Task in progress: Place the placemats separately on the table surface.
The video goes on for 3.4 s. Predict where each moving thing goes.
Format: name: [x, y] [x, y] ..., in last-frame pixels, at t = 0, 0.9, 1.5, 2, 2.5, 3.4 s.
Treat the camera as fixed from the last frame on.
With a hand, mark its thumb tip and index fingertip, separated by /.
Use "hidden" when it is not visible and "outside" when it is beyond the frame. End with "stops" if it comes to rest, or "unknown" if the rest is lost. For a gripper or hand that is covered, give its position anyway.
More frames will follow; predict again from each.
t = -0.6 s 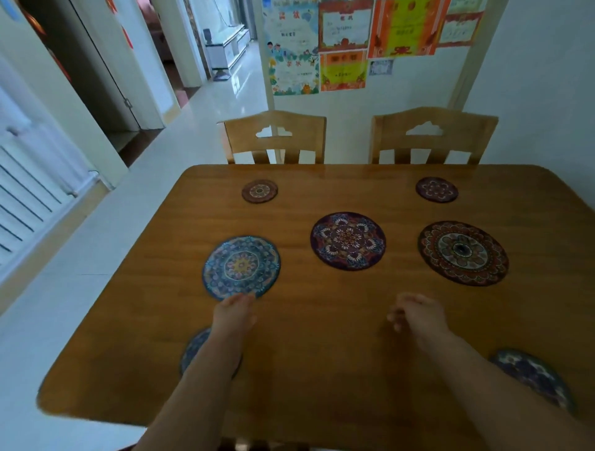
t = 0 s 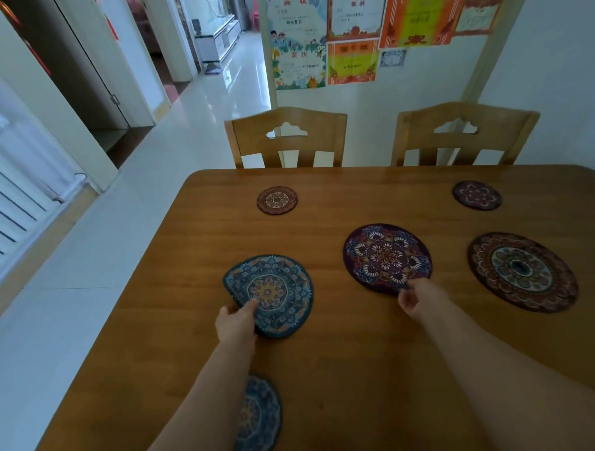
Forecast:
large light blue round mandala placemat: [269, 293] [269, 264] [266, 276] stops
large purple round floral placemat: [387, 258] [392, 263] [397, 277] [404, 280] stops
large red-brown round mandala placemat: [521, 271] [521, 271] [521, 271] [521, 271] [528, 270] [540, 280]
left hand: [256, 300]/[239, 306] [251, 293]/[246, 297] [249, 311]/[243, 313] [367, 309]/[366, 307] [398, 310]/[389, 310] [400, 317]/[386, 320]
right hand: [403, 282]/[406, 285] [414, 298]/[420, 295] [420, 313]/[426, 311] [519, 326]/[523, 318] [561, 306]/[565, 310] [591, 312]/[591, 314]

